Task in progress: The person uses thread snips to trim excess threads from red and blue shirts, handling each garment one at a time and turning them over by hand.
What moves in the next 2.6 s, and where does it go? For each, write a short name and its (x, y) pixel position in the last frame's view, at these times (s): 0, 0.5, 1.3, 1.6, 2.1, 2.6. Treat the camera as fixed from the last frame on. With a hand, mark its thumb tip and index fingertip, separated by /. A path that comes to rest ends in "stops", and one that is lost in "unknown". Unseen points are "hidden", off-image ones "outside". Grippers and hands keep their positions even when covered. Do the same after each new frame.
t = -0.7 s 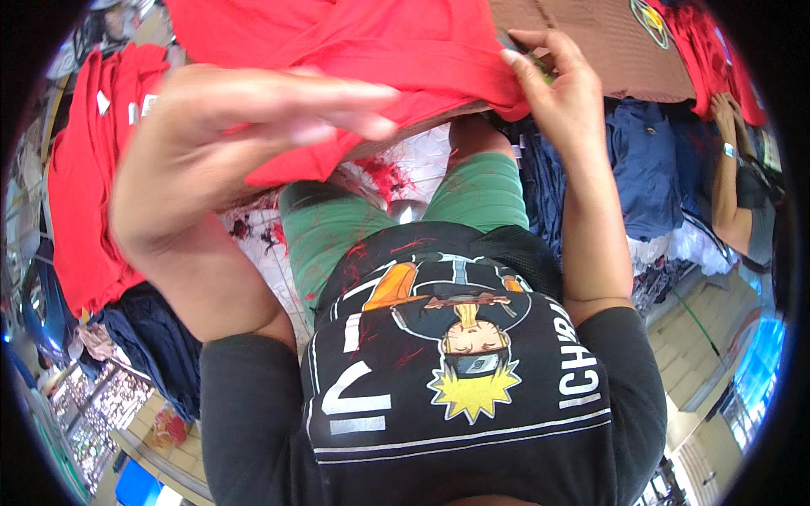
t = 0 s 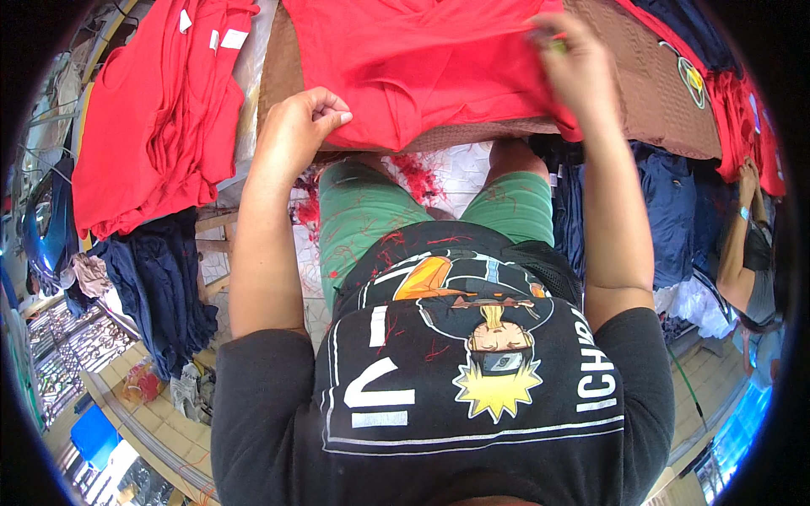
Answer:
red shirt: (430, 63) (472, 58) (488, 49) stops
small dark thread snips: (548, 40) (506, 47) (428, 68) (417, 73) (433, 83) (420, 86)
left hand: (347, 115)/(336, 98) (372, 55)/(345, 30) (380, 78)/(376, 69) (378, 73)/(374, 67) (400, 108)/(391, 90) (382, 86)/(384, 85)
right hand: (542, 31)/(542, 19) (671, 86)/(667, 67) (428, 73)/(424, 60) (418, 79)/(416, 66) (426, 88)/(425, 75) (419, 96)/(418, 76)

